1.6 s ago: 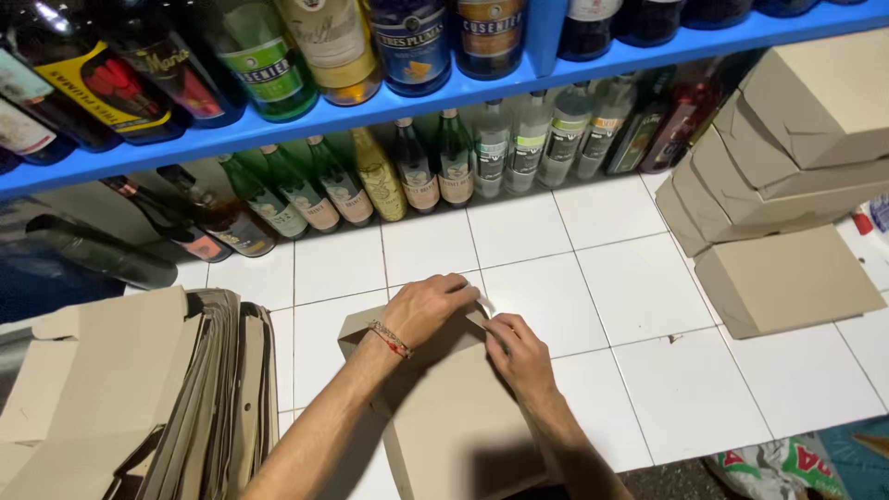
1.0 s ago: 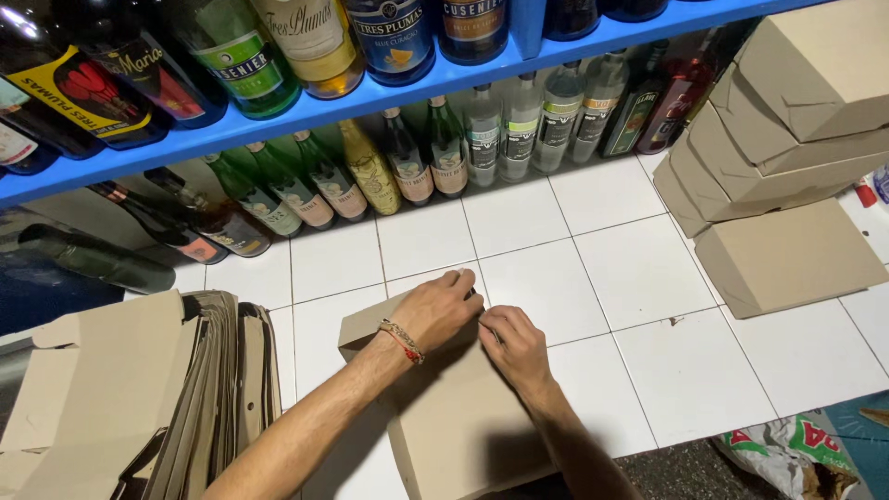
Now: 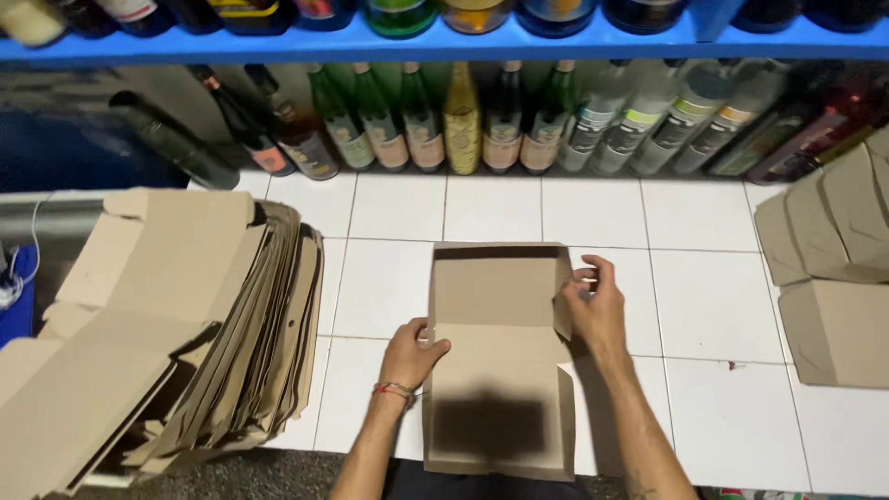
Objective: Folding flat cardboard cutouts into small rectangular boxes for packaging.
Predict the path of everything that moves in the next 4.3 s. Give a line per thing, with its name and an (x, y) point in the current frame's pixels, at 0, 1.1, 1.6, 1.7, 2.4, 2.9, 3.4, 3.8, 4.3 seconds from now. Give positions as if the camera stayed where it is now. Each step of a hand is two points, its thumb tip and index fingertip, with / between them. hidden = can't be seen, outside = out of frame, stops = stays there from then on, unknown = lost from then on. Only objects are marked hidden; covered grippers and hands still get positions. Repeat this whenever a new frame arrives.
left hand: (451, 345)/(429, 322) (434, 341)/(435, 330) (450, 337)/(456, 331) (449, 332)/(456, 326) (459, 336)/(451, 326) (449, 318)/(447, 310) (438, 320)/(437, 311) (460, 306)/(450, 290) (575, 319)/(557, 298)
right hand: (573, 287)/(585, 261) (472, 301)/(464, 296) (458, 323)/(463, 320) (455, 325)/(463, 322) (446, 305)/(449, 303) (475, 282)/(463, 268) (604, 314)/(608, 298) (586, 329)/(593, 345) (546, 341)/(558, 317)

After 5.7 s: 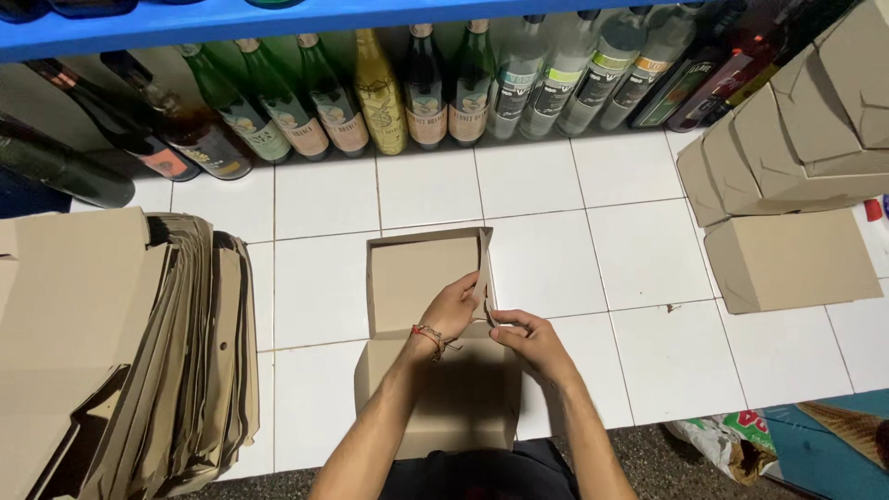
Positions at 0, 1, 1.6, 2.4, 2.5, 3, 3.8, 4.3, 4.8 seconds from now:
brown cardboard box with hinged lid: (433, 336) (439, 335) (442, 335) (447, 332) (445, 330) (454, 308) (470, 289) (423, 301) (417, 298)
left hand: (474, 298)/(484, 277) (486, 305)/(494, 285) (493, 308)/(505, 291) (508, 312)/(510, 297) (501, 311)/(502, 298) (369, 241)/(366, 225) (383, 335)/(366, 297) (387, 371)/(362, 330) (373, 322)/(353, 305)
right hand: (493, 339)/(494, 318) (492, 329)/(501, 312) (502, 325)/(510, 316) (507, 309)/(511, 308) (507, 306)/(510, 304) (531, 266)/(535, 255) (557, 302)/(552, 310) (503, 353)/(519, 291) (471, 312)/(497, 317)

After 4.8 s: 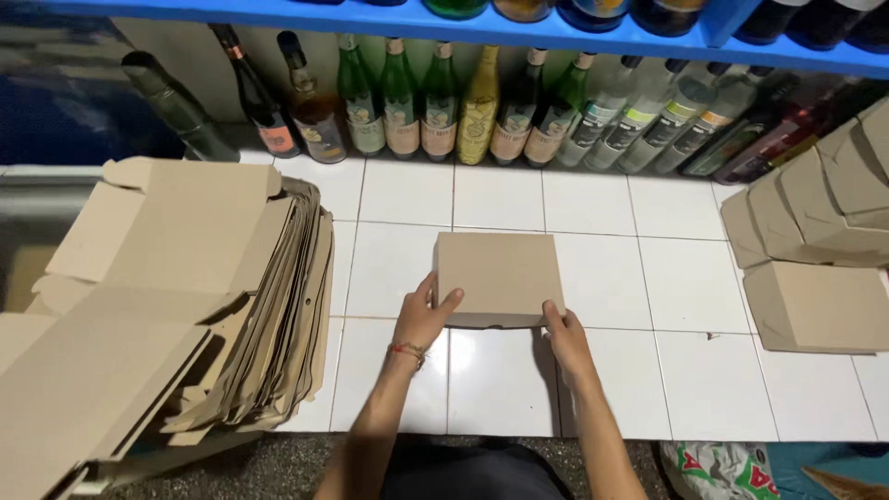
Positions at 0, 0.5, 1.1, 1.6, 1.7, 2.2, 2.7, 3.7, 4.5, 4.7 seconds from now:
brown cardboard box with hinged lid: (497, 278) (498, 284) (600, 309) (753, 307) (760, 297) (696, 295) (590, 290) (574, 322) (568, 328) (572, 333)
left hand: (468, 286)/(438, 277) (455, 300)/(428, 308) (547, 349)/(513, 301) (772, 371)/(736, 320) (786, 359)/(766, 321) (777, 354)/(776, 335) (574, 342)/(569, 326) (523, 379)/(471, 321) (515, 389)/(472, 328) (520, 397)/(479, 337)
right hand: (546, 296)/(558, 312) (545, 308)/(551, 305) (641, 372)/(633, 345) (758, 356)/(730, 339) (758, 345)/(727, 331) (701, 331)/(653, 344) (625, 338)/(593, 337) (603, 370)/(588, 342) (606, 376)/(582, 339) (609, 374)/(587, 341)

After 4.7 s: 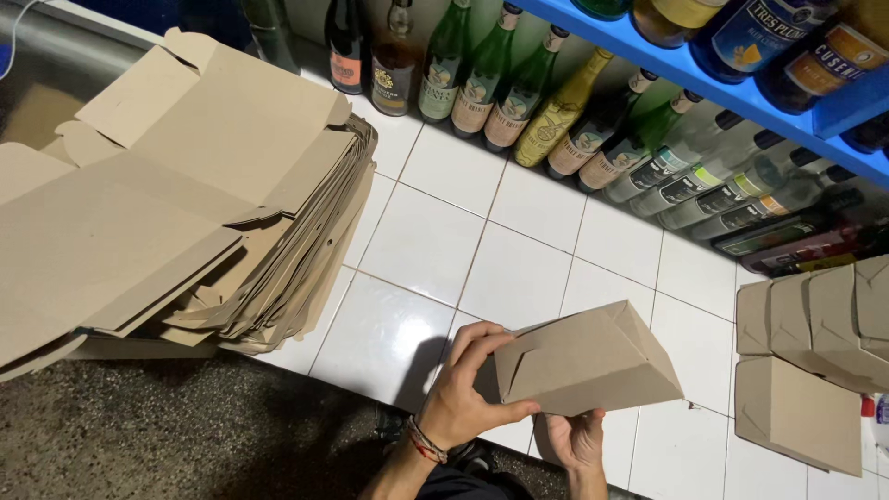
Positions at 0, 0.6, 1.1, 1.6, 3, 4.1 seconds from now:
brown cardboard box with hinged lid: (588, 361) (604, 372) (596, 358) (549, 328) (545, 340) (543, 318)
left hand: (533, 407)/(511, 335) (535, 435)/(491, 366) (521, 407)/(493, 338) (486, 337)/(478, 307) (502, 324)/(486, 301) (471, 357)/(461, 330)
right hand: (601, 411)/(586, 373) (636, 417)/(612, 367) (626, 410)/(608, 367) (591, 364)/(586, 361) (543, 343)/(554, 292) (570, 292)/(578, 255)

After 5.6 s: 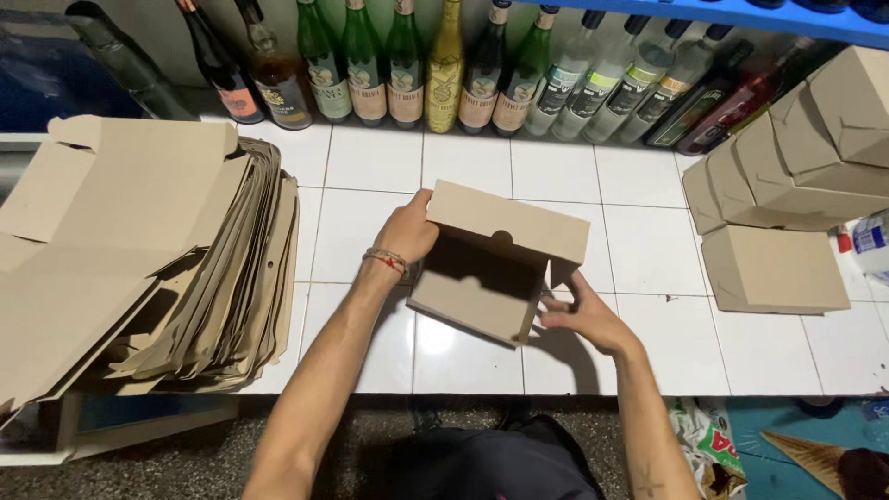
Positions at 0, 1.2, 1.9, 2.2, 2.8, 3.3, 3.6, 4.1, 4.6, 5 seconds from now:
brown cardboard box with hinged lid: (497, 261) (491, 266) (487, 267) (485, 267) (493, 263) (637, 293) (787, 288) (807, 260) stops
left hand: (427, 222)/(437, 198) (444, 266)/(434, 292) (416, 261)/(421, 293) (438, 295)/(415, 303) (439, 276)/(434, 301) (614, 308)/(593, 313) (797, 298)/(767, 307) (854, 305)/(802, 278) (788, 333)/(750, 324) (637, 340)/(621, 333)
right hand: (539, 315)/(555, 259) (529, 277)/(552, 292) (545, 278)/(556, 292) (526, 286)/(543, 298) (537, 282)/(541, 299) (722, 330)/(714, 318) outside/(871, 320) outside/(888, 281) outside (702, 273)/(704, 250)

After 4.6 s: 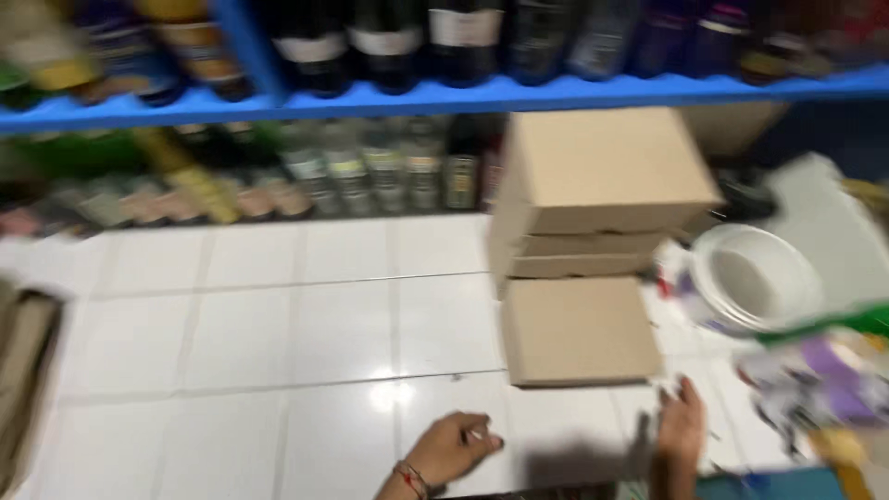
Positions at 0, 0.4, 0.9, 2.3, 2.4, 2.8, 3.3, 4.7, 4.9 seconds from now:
flat brown cardboard cutout: outside outside outside outside outside outside outside (315, 387) (315, 389)
left hand: (499, 436)/(487, 420) (245, 489)/(259, 471) outside outside outside outside outside outside/(85, 467) (117, 477)/(118, 463)
right hand: (665, 407)/(678, 382) (367, 386)/(372, 357) outside outside outside outside outside (263, 481)/(320, 457) (241, 482)/(264, 474)

